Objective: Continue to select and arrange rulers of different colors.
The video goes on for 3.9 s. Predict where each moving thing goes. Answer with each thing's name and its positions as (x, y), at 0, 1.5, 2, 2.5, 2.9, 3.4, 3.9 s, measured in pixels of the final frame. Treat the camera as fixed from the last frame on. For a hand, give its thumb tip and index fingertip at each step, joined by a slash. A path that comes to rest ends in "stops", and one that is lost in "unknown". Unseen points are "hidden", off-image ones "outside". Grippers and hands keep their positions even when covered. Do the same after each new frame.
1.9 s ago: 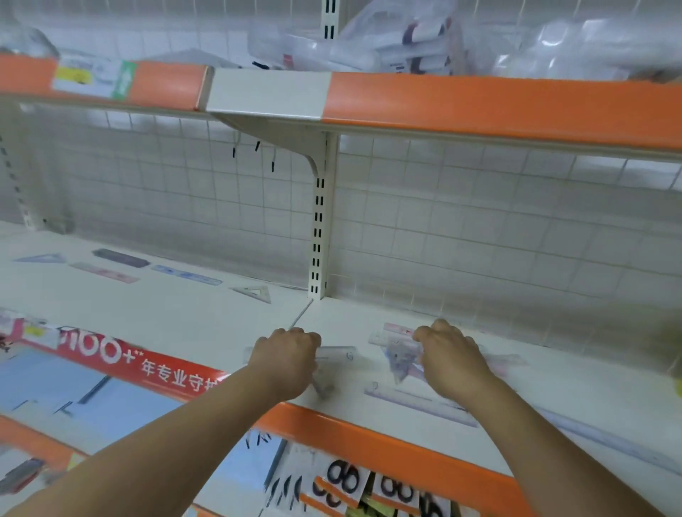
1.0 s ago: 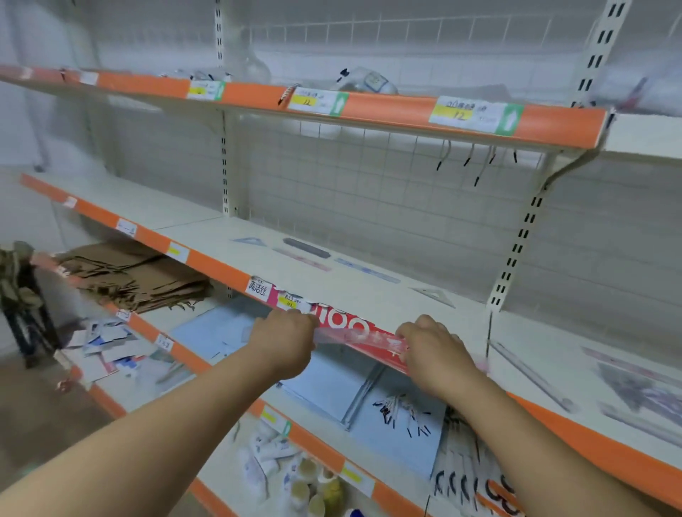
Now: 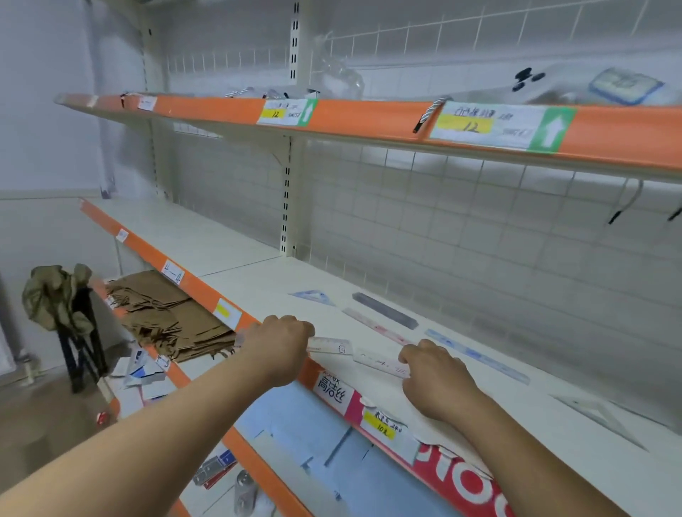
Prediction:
clear straight ruler: (303, 343) (307, 324) (301, 326) (292, 321) (289, 316) (315, 303) (365, 294)
pink patterned ruler: (395, 367) (360, 358) (375, 368) (392, 379) stops
left hand: (304, 344)/(310, 334) (307, 324)/(322, 325) (278, 309)/(285, 309) (258, 306)/(270, 307) (258, 303)/(270, 305) (275, 304)/(284, 306) (307, 320)/(314, 314)
right hand: (416, 372)/(401, 357) (375, 369)/(376, 356) (345, 340)/(349, 331) (312, 331)/(321, 326) (322, 331)/(313, 319) (324, 314)/(331, 300) (382, 306)/(384, 304)

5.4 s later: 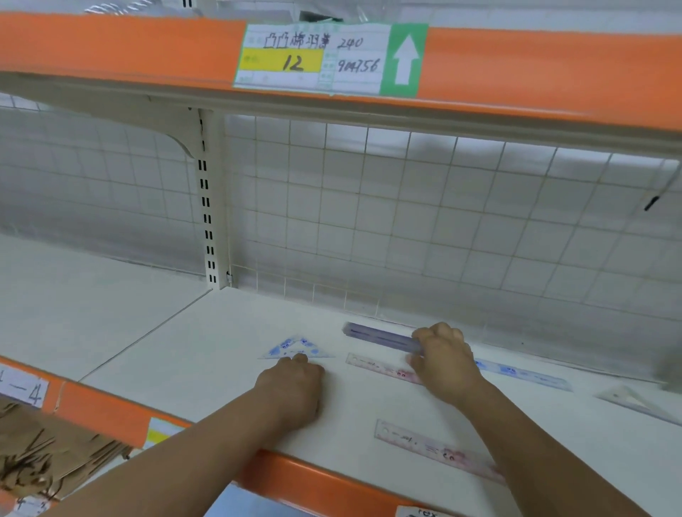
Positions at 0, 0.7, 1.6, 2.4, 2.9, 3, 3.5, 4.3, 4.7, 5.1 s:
pink patterned ruler: (439, 450) (430, 450) (426, 434) (403, 381) (387, 364) (385, 363) (389, 368) (397, 370) (405, 373) (405, 373)
left hand: (314, 392)/(315, 379) (363, 410)/(364, 387) (356, 413)/(355, 390) (335, 414)/(332, 392) (299, 413)/(291, 389) (301, 412)/(292, 388) (310, 413)/(297, 392) (326, 420)/(314, 398) (366, 420)/(363, 401) (413, 432)/(406, 420)
right hand: (408, 348)/(411, 335) (465, 453)/(464, 440) (459, 451)/(428, 408) (414, 392)/(409, 370) (395, 367)/(392, 351) (393, 371)/(391, 356) (399, 371)/(395, 363) (390, 376)/(396, 368) (420, 408)/(433, 414) (483, 439)/(499, 452)

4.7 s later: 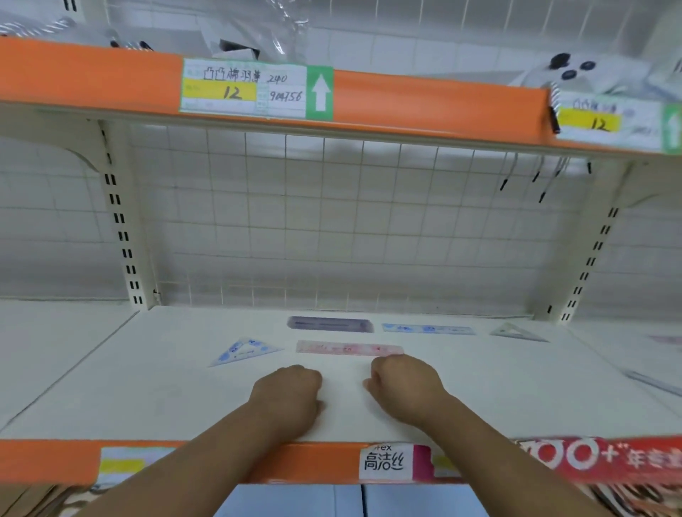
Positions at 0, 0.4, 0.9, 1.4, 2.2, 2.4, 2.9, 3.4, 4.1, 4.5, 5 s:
left hand: (323, 393)/(317, 379) (363, 391)/(356, 385) (451, 403)/(431, 402) (637, 435)/(604, 425) outside outside outside outside outside outside outside
right hand: (366, 371)/(376, 374) (416, 381)/(429, 389) (510, 402)/(520, 407) outside outside outside outside outside outside outside outside

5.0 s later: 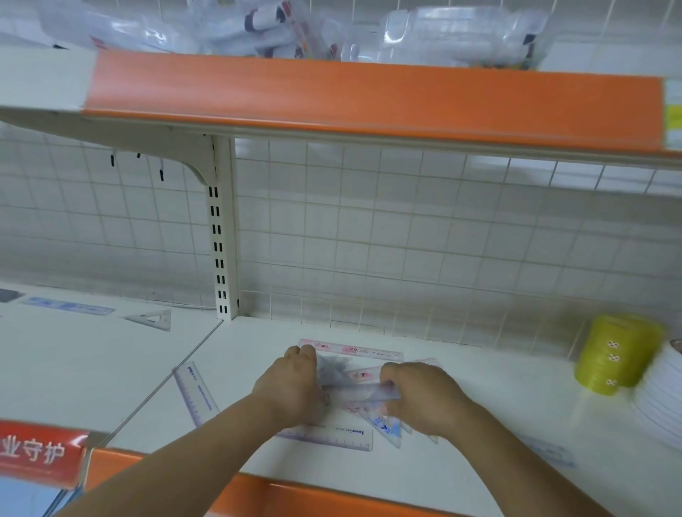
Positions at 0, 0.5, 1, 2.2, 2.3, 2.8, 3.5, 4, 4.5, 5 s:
blue patterned set square: (329, 369) (301, 360) (197, 381) outside outside outside outside outside outside outside
clear straight ruler: (365, 392) (364, 377) (267, 392) outside outside outside outside outside outside outside
left hand: (323, 385)/(311, 362) (285, 367)/(279, 356) (177, 393)/(177, 391) outside outside outside outside outside outside outside
right hand: (384, 400)/(388, 391) (374, 375)/(389, 384) (275, 387)/(296, 373) outside outside outside outside outside outside outside

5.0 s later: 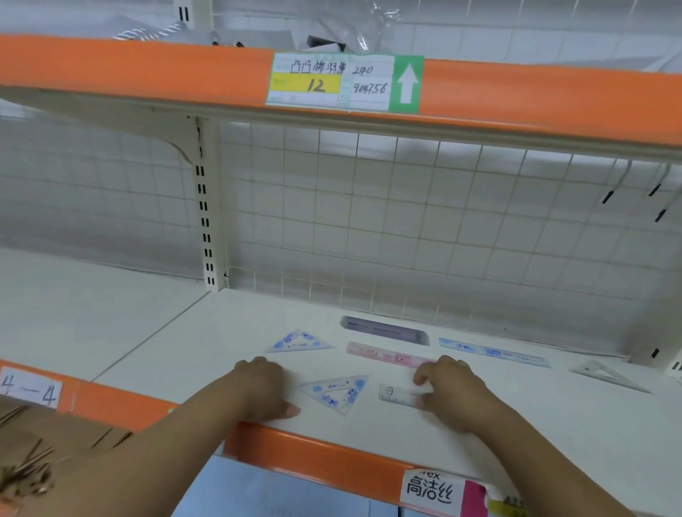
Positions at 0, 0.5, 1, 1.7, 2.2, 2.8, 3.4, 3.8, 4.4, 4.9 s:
blue patterned set square: (339, 391) (325, 390) (335, 369) (299, 336) stops
clear straight ruler: (418, 399) (428, 401) (441, 404) (441, 404) (441, 404) (441, 404) (441, 404) (441, 404) (451, 410) (421, 369)
left hand: (299, 400)/(279, 381) (275, 407)/(244, 396) (261, 408)/(232, 404) (262, 399)/(245, 389) (263, 398)/(244, 384) (263, 400)/(241, 386) (273, 401)/(253, 384) (363, 416)/(340, 385) (388, 433)/(362, 394) (371, 419)/(339, 388)
right hand: (413, 392)/(410, 373) (329, 402)/(322, 364) (332, 348)/(327, 357) (316, 334)/(320, 327) (325, 337)/(327, 342) (320, 343)/(325, 341) (335, 348)/(341, 353) (420, 370)/(423, 379) (453, 412)/(455, 396) (416, 373)/(415, 356)

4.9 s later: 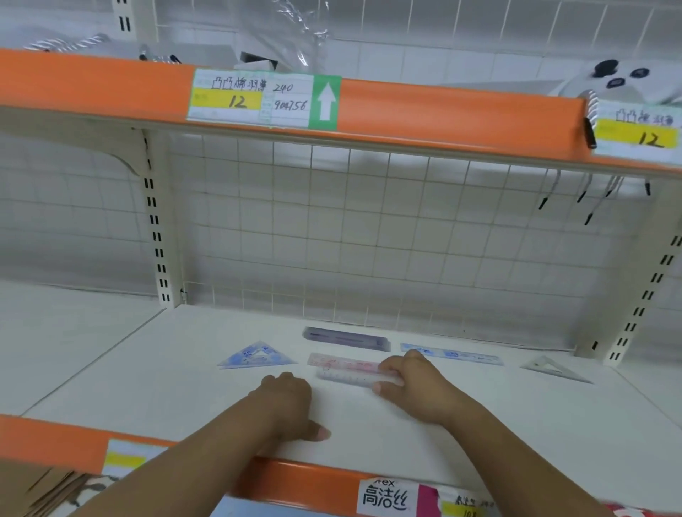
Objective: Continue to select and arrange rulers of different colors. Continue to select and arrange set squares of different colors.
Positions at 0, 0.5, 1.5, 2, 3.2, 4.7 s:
clear straight ruler: (361, 378) (349, 333) (343, 332) (332, 329) (344, 345) hidden
left hand: (329, 431)/(299, 402) (316, 427)/(288, 403) (314, 428)/(284, 397) (315, 425)/(285, 399) (405, 430)/(389, 414) outside
right hand: (374, 380)/(375, 363) (355, 343)/(359, 334) (353, 337)/(354, 334) (337, 324)/(340, 333) (440, 434)/(458, 458) outside

